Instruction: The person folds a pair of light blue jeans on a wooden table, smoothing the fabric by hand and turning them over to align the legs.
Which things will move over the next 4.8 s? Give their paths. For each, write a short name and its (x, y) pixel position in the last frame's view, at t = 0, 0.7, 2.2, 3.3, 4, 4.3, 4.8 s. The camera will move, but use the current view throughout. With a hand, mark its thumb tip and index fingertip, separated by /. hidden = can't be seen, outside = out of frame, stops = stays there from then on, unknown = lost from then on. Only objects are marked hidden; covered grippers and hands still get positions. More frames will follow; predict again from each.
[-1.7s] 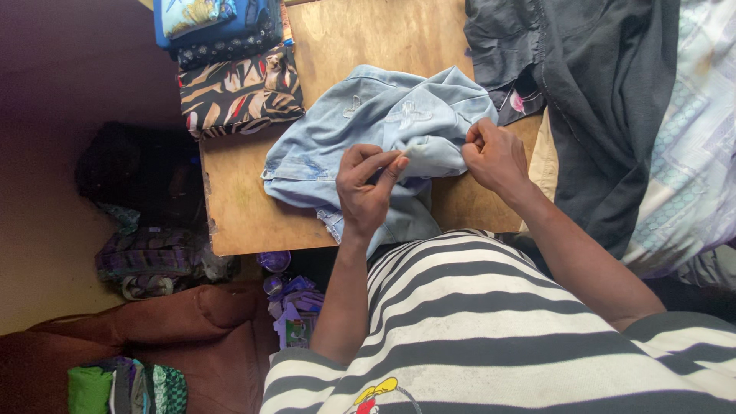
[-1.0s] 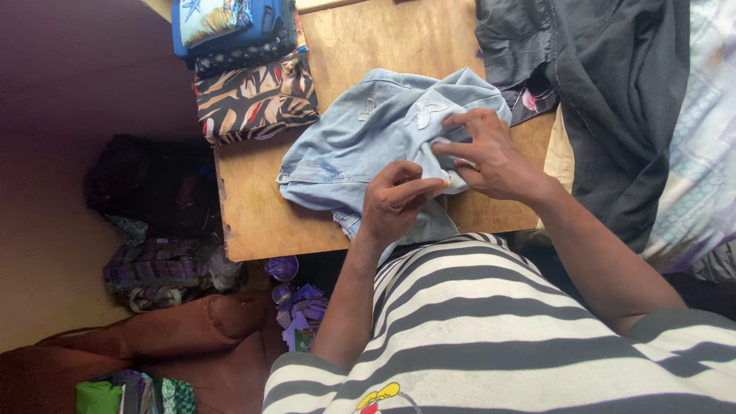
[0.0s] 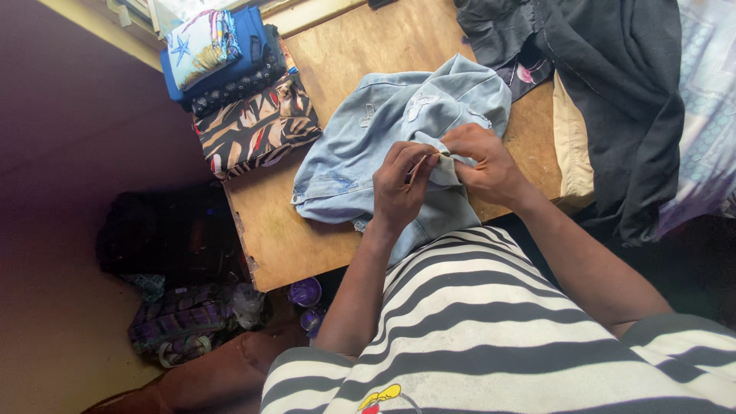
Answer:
light blue jeans: (397, 133) (417, 149) (431, 139) (428, 141) (408, 139) (411, 142) (415, 138)
left hand: (436, 156)/(435, 147) (471, 209)/(455, 170) (480, 204)/(483, 180) (458, 224)/(470, 196) (432, 196)/(431, 192) (391, 203)/(382, 199) (372, 182)/(360, 186)
right hand: (452, 165)/(437, 152) (472, 171)/(469, 158) (519, 208)/(521, 198) (550, 183)/(550, 181) (486, 161)/(489, 155) (461, 127)/(491, 106) (482, 128)/(488, 125)

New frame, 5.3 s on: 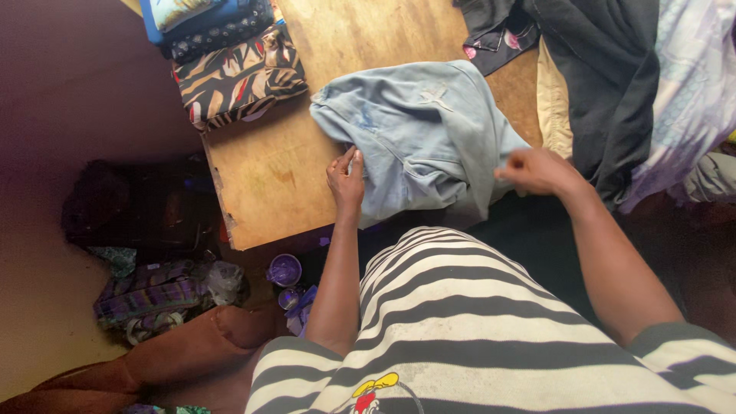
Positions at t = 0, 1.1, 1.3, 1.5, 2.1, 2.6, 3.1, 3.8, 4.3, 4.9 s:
light blue jeans: (423, 138) (436, 120) (438, 126) (431, 140) (421, 141) (437, 145) (433, 147) (439, 145) (440, 154) (443, 152)
left hand: (360, 152)/(354, 146) (332, 153)/(329, 139) (346, 137)/(341, 133) (352, 156)/(354, 156) (346, 161)/(358, 160) (357, 156)/(358, 138) (342, 149)/(340, 157) (340, 127)/(337, 121) (336, 127)/(328, 127) (342, 153)/(336, 157)
right hand: (499, 174)/(515, 178) (557, 31)/(549, 33) (567, 64)/(555, 61) (518, 110)/(519, 118) (477, 97)/(474, 98) (505, 62)/(494, 63) (502, 72)/(502, 70) (513, 86)/(517, 87) (519, 88)/(522, 91) (527, 80)/(538, 78)

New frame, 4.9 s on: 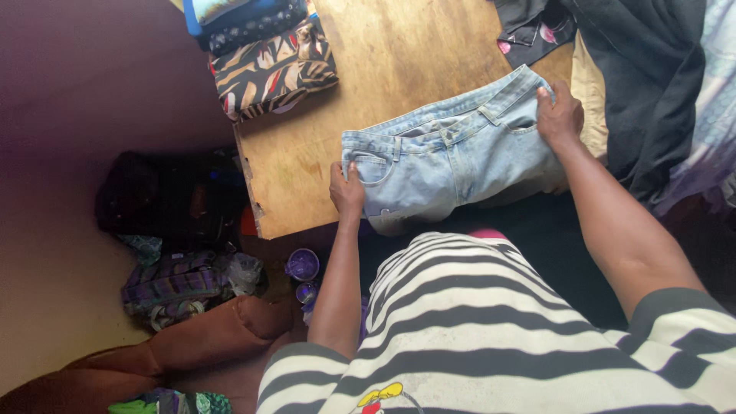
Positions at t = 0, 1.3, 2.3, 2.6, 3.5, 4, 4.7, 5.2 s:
light blue jeans: (454, 163) (441, 64) (443, 67) (444, 83) (452, 110) (448, 109) (449, 94) (458, 89)
left hand: (352, 163)/(347, 167) (399, 52)/(362, 29) (383, 77)/(370, 63) (362, 149)/(343, 133) (353, 167)/(342, 166) (358, 172)/(349, 169) (399, 167)/(384, 173) (461, 121)/(456, 107)
right hand: (541, 92)/(553, 90) (466, 24)/outside (482, 30)/(482, 11) (468, 103)/(473, 79) (377, 139)/(384, 128) (351, 128)/(355, 126) (383, 71)/(377, 73) (428, 17)/(417, 5)

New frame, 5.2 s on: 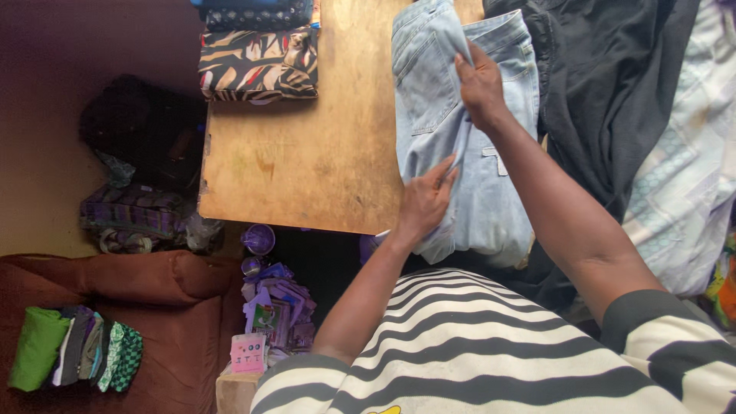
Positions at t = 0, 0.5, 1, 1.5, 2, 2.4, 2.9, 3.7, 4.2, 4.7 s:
light blue jeans: (462, 138) (477, 138) (484, 132) (483, 147) (448, 153) (406, 146) (392, 138) (388, 145) (396, 145) (385, 146)
left hand: (454, 172)/(454, 154) (513, 201)/(504, 183) (476, 171)/(460, 143) (446, 148)/(408, 141) (397, 151)/(390, 153) (350, 128)/(342, 127) (352, 132)/(338, 93) (366, 135)/(344, 98) (348, 180)/(332, 158) (346, 222)/(334, 210)
right hand: (457, 56)/(451, 40) (519, 95)/(516, 93) (529, 57)/(532, 43) (521, 113)/(558, 86) (492, 126)/(516, 104) (448, 116)/(467, 93) (432, 107)/(455, 83) (405, 122)/(440, 88) (448, 177)/(452, 162) (436, 205)/(440, 188)

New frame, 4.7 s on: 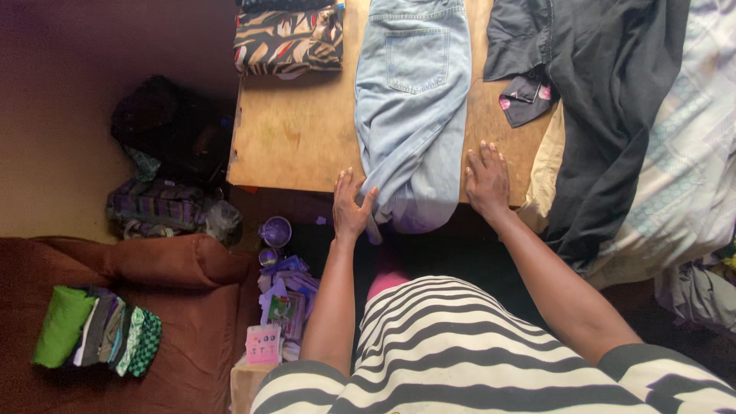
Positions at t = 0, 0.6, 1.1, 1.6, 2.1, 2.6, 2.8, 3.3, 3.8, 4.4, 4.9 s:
light blue jeans: (414, 109) (427, 119) (438, 116) (439, 118) (432, 118) (428, 118) (428, 121) (427, 124) (430, 119) (431, 124) (433, 119)
left hand: (375, 190)/(362, 178) (428, 194)/(414, 195) (416, 184)/(400, 179) (417, 176)/(404, 177) (409, 174)/(408, 177) (389, 176)/(377, 177) (398, 177)/(383, 182) (377, 157)/(379, 163) (387, 160)/(379, 171) (384, 139)/(369, 141) (383, 114)/(390, 117)
right hand: (468, 171)/(471, 152) (463, 181)/(468, 172) (460, 183)/(466, 185) (474, 178)/(463, 178) (465, 177)/(461, 173) (475, 181)/(485, 187) (463, 181)/(486, 183) (461, 178)/(462, 176) (468, 172)/(472, 178) (476, 162)/(488, 164) (486, 140)/(492, 141)

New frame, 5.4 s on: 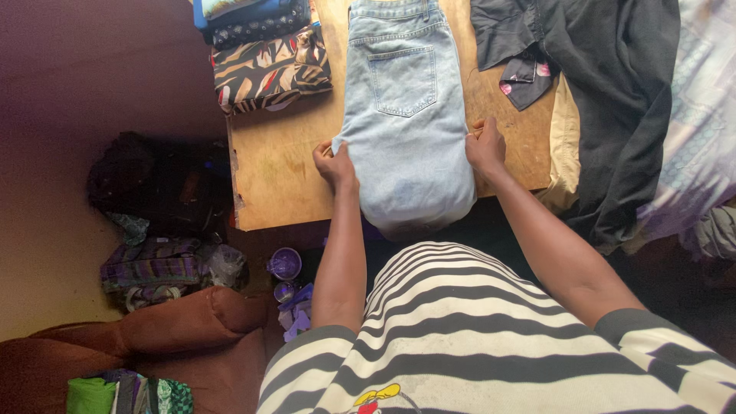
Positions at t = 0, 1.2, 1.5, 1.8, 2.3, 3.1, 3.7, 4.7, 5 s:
left hand: (343, 144)/(330, 143) (378, 137)/(362, 122) (353, 160)/(334, 151) (400, 155)/(373, 129) (396, 152)/(372, 128) (379, 195)/(365, 194) (385, 186)/(388, 188) (391, 173)/(406, 180) (395, 204)/(397, 191)
right hand: (470, 136)/(478, 128) (428, 138)/(449, 100) (451, 146)/(472, 123) (438, 151)/(446, 124) (437, 142)/(443, 118) (456, 184)/(474, 177) (478, 171)/(476, 175) (481, 175)/(470, 171) (481, 171)/(470, 174)

